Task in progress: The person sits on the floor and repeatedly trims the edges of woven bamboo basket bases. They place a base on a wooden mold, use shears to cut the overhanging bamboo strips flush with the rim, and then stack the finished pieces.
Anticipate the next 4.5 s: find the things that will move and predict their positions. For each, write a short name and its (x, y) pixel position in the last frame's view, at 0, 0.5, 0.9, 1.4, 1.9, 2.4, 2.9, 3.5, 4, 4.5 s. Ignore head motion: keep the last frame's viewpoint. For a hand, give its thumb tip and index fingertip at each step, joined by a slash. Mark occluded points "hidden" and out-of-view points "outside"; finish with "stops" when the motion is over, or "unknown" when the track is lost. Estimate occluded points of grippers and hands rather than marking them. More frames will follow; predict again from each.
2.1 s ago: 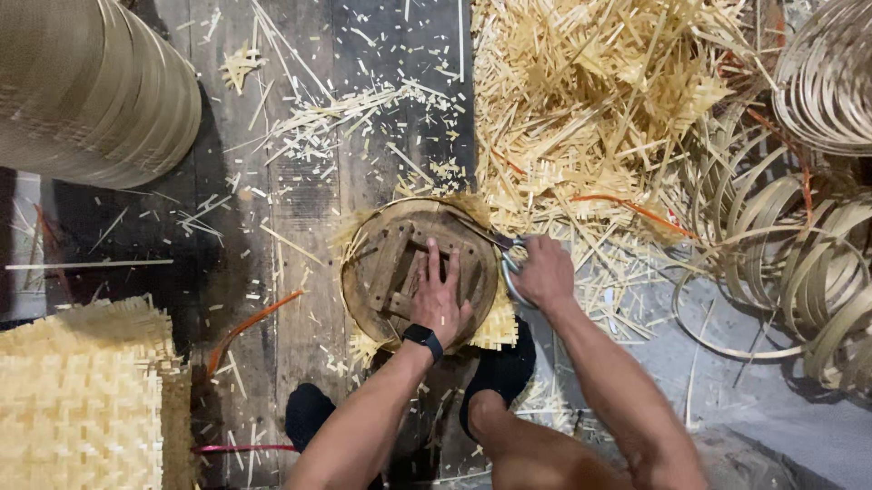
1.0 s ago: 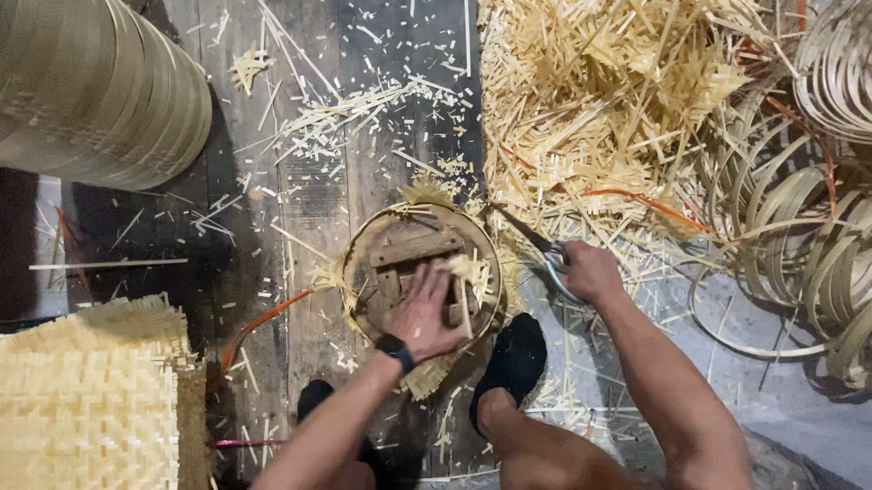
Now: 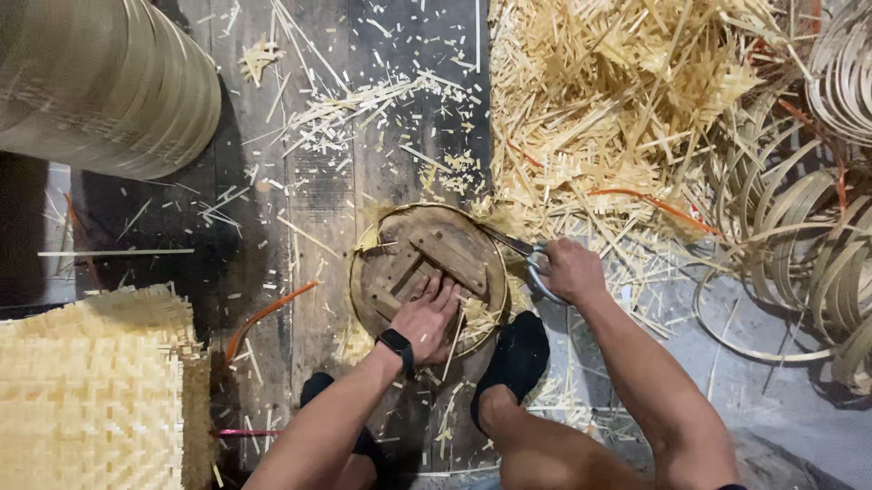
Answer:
metal shears: (527, 250) (516, 240) (519, 244) (510, 246) (516, 244) (502, 243) (495, 244) (502, 243) (512, 242) (520, 244)
curved woven bamboo offcut: hidden hidden hidden hidden hidden hidden (538, 228) (551, 213) (533, 188) (507, 276)
left hand: (445, 346)/(452, 286) (426, 345)/(451, 298) (450, 322)/(429, 263) (459, 310)/(434, 250) (453, 327)/(447, 260) (430, 342)/(454, 280) (475, 298)/(429, 260) (464, 324)/(442, 268) (443, 334)/(448, 282) (422, 341)/(449, 302)
right hand: (523, 262)/(543, 250) (518, 257)/(535, 238) (525, 259)/(541, 243) (521, 260)/(534, 248) (518, 256)/(532, 242) (501, 256)/(524, 245) (512, 258)/(531, 268) (517, 248)/(530, 243) (526, 261)/(542, 250) (532, 259)/(539, 244)

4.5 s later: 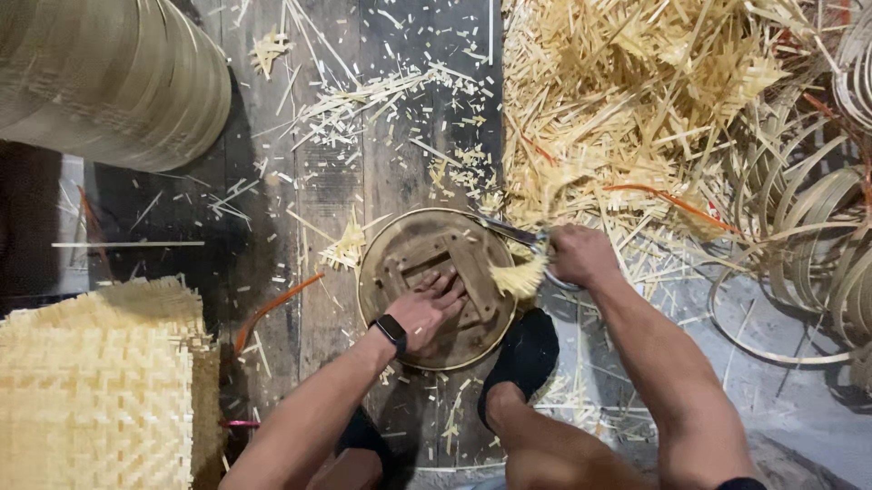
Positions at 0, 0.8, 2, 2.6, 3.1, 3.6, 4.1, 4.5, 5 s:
metal shears: (534, 241) (583, 293) (575, 247) stops
round wooden mold: (436, 289) (435, 292) (444, 298) (431, 292) (428, 286) (437, 255) (441, 258) (470, 228) (486, 262)
round woven bamboo tray: (436, 290) (435, 294) (443, 300) (431, 294) (429, 287) (438, 255) (442, 259) (458, 217) (367, 197)
curved woven bamboo offcut: (520, 272) (538, 284) hidden hidden hidden hidden hidden hidden hidden
left hand: (434, 336)/(461, 298) (436, 349)/(459, 305) (471, 228)/(465, 213) (372, 246)/(362, 249) (356, 298)/(356, 309) (415, 327)/(414, 334) (398, 302)/(392, 303) (402, 276)/(387, 242) (255, 179)/(276, 198)
right hand: (546, 256)/(553, 241) (591, 298)/(604, 294) (508, 284)/(514, 288) (502, 301)/(507, 294) (500, 297)/(506, 289) (508, 288)/(513, 289) (473, 275)/(490, 253) (482, 248)/(474, 235) (538, 280)/(511, 265)

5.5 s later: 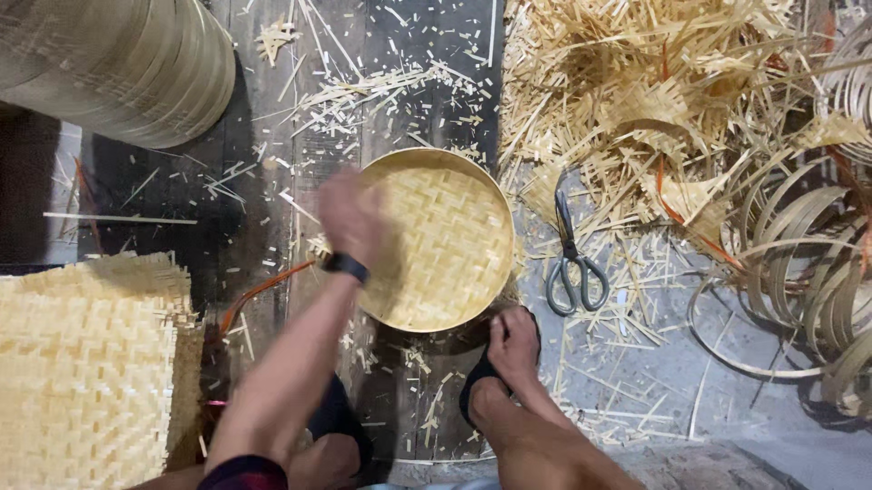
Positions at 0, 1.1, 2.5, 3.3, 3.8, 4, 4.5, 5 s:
square woven bamboo mat: hidden hidden outside (356, 193) (352, 199) (387, 204) (408, 236) (407, 241)
square woven bamboo mat: (84, 385) (84, 385) outside (418, 304) (325, 381) (159, 401) (42, 414) (42, 414)
right hand: (498, 316)/(498, 312) (498, 299)/(498, 297) (493, 297)/(492, 296) (550, 264)/(518, 249) (455, 219)/(456, 212) (475, 239)/(481, 232) (495, 281)/(519, 259) (419, 288)/(418, 242)

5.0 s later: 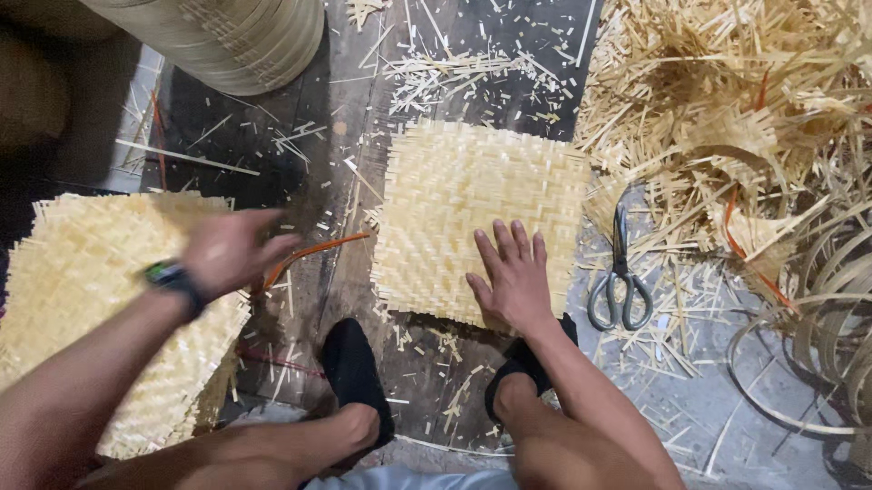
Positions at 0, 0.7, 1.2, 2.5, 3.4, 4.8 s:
square woven bamboo mat: (480, 225) (526, 242) (487, 220) stops
thin bamboo hoop: hidden hidden hidden hidden outside (569, 324)
bundle of bamboo hoops: hidden hidden hidden outside (719, 354) (719, 354)
left hand: (295, 244)/(276, 213) (485, 314)/(489, 298) (406, 225)/(391, 216) (388, 216)/(358, 205) (389, 201)/(359, 176) (489, 219)/(483, 263)
right hand: (471, 275)/(479, 230) (478, 290)/(488, 250) (474, 274)/(488, 228) (792, 403)/(801, 397) outside (596, 208)/(644, 241)

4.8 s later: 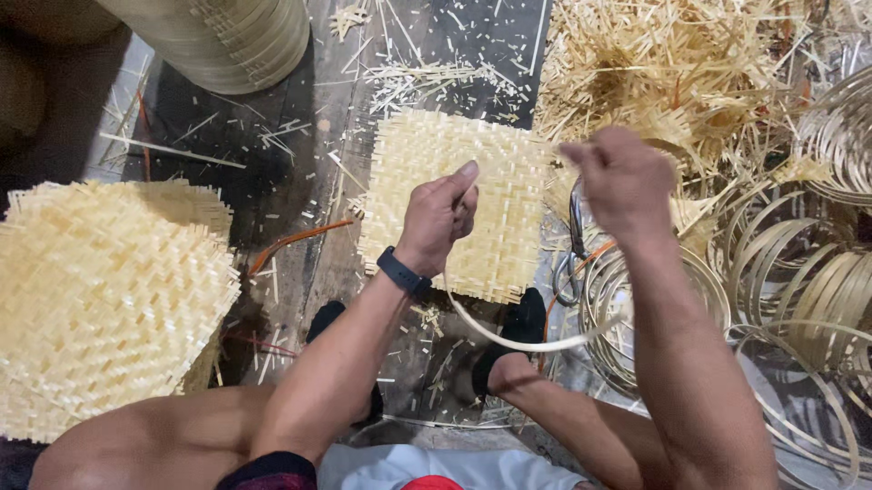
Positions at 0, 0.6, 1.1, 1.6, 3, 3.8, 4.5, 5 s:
thin bamboo hoop: (542, 252) (568, 233) (503, 135) (475, 126) (487, 227) (458, 195) (454, 211) (457, 210)
left hand: (472, 167)/(468, 206) (464, 172)/(471, 213) (362, 138)/(376, 170) (343, 139)/(365, 172) (383, 175)/(385, 206) (352, 186)/(368, 201) (380, 208)/(373, 205) (382, 204)/(375, 204)
right hand: (556, 148)/(593, 181) (633, 124)/(630, 182) (640, 181)/(595, 174) (580, 208)/(557, 243) (604, 186)/(586, 215) (557, 208)/(553, 196) (528, 220)/(534, 213) (530, 223)/(536, 221)

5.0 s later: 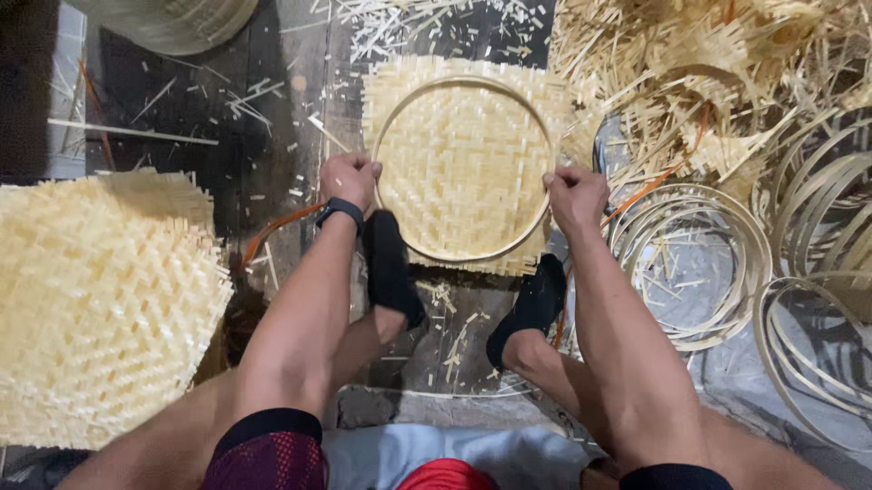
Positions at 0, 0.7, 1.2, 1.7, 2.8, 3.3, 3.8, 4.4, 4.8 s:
left hand: (376, 167)/(368, 167) (373, 171)/(366, 170) (453, 92)/(447, 73) (455, 76)/(455, 72) (458, 83)/(443, 100) (457, 82)/(442, 91) (370, 131)/(364, 148) (368, 143)/(365, 168) (361, 168)/(367, 194)
right hand: (550, 177)/(556, 173) (542, 179)/(545, 178) (443, 246)/(425, 198) (428, 257)/(426, 204) (534, 109)/(524, 143) (533, 84)/(528, 110) (386, 94)/(422, 101) (372, 96)/(400, 74) (366, 126)/(409, 124)

